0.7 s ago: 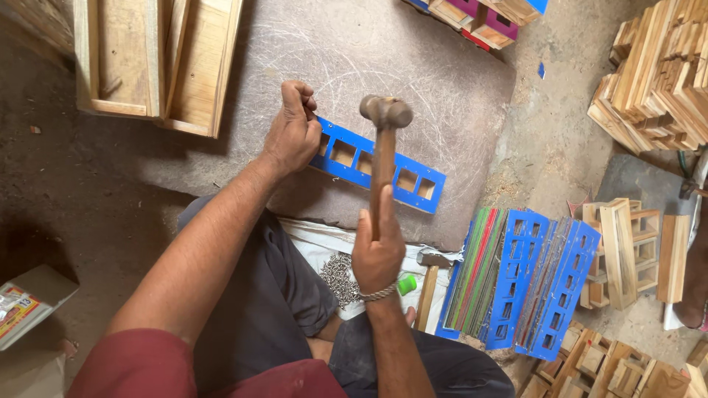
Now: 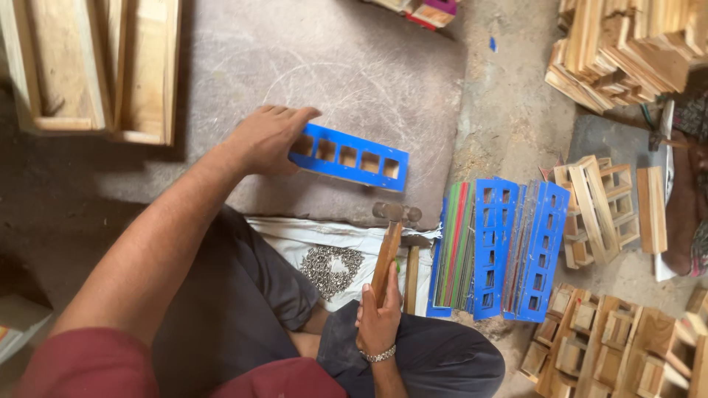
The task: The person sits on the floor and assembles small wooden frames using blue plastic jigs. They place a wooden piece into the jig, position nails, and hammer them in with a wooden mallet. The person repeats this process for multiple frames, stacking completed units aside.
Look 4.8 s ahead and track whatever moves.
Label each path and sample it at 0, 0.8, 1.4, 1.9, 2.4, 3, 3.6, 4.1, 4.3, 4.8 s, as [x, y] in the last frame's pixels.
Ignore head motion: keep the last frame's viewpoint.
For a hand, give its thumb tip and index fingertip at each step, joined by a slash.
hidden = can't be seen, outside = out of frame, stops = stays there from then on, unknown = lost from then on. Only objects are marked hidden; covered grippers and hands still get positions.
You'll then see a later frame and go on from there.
wooden frame with blue windowed panel: [330, 153] [294, 141] [298, 175] [296, 173] [294, 161] [293, 153] stops
wooden-handled ball-peen hammer: [388, 249] [395, 254] [394, 258] [364, 224] [403, 251] [399, 257] [399, 251] [403, 250] [405, 251] [395, 249]
left hand: [293, 164]/[310, 108] [300, 163]/[315, 124] [329, 197]/[317, 163] [324, 190]/[312, 168] [324, 180]/[319, 140] [342, 245]/[345, 226] [327, 282]/[338, 274] [337, 277]/[331, 273] [339, 270]/[337, 263] [344, 156]/[346, 150]
right hand: [365, 286]/[394, 261] [374, 281]/[399, 260] [372, 282]/[398, 259] [353, 261]/[373, 240] [377, 285]/[407, 263] [385, 279]/[405, 258] [384, 272]/[401, 251] [390, 272]/[405, 252] [391, 272]/[405, 253] [381, 270]/[399, 251]

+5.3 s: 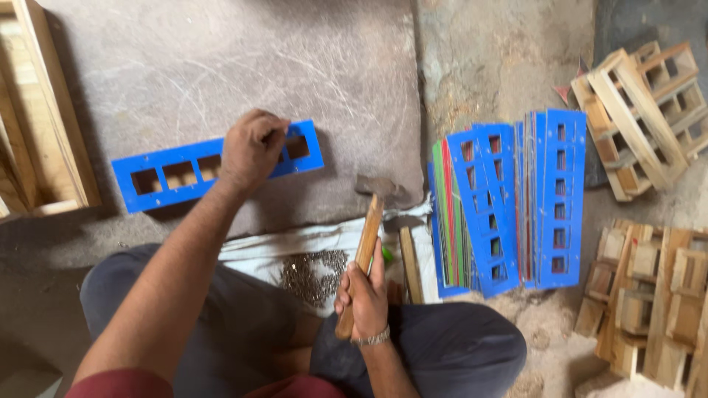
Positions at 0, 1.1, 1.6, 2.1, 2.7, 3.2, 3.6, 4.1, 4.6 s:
wooden frame with blue windowed panel: [217, 167] [212, 173] [212, 174] [213, 173] [217, 172] [215, 175] [216, 166] [276, 164] [284, 157]
wooden-handled ball-peen hammer: [370, 234] [321, 178] [317, 173] [327, 171] [308, 163] [325, 203] [364, 260] [370, 264] [371, 263]
left hand: [284, 130]/[284, 127] [278, 138]/[267, 109] [278, 137]/[260, 109] [274, 139]/[252, 107] [263, 137]/[250, 115] [262, 139]/[249, 117] [224, 185]/[205, 130] [217, 198]/[215, 128] [313, 291]/[317, 280]
right hand: [352, 267]/[377, 239] [315, 226]/[331, 190] [317, 222]/[330, 184] [326, 222]/[343, 187] [309, 215]/[323, 178] [316, 244]/[334, 210] [351, 285]/[371, 256] [356, 281]/[375, 253] [357, 280]/[379, 252]

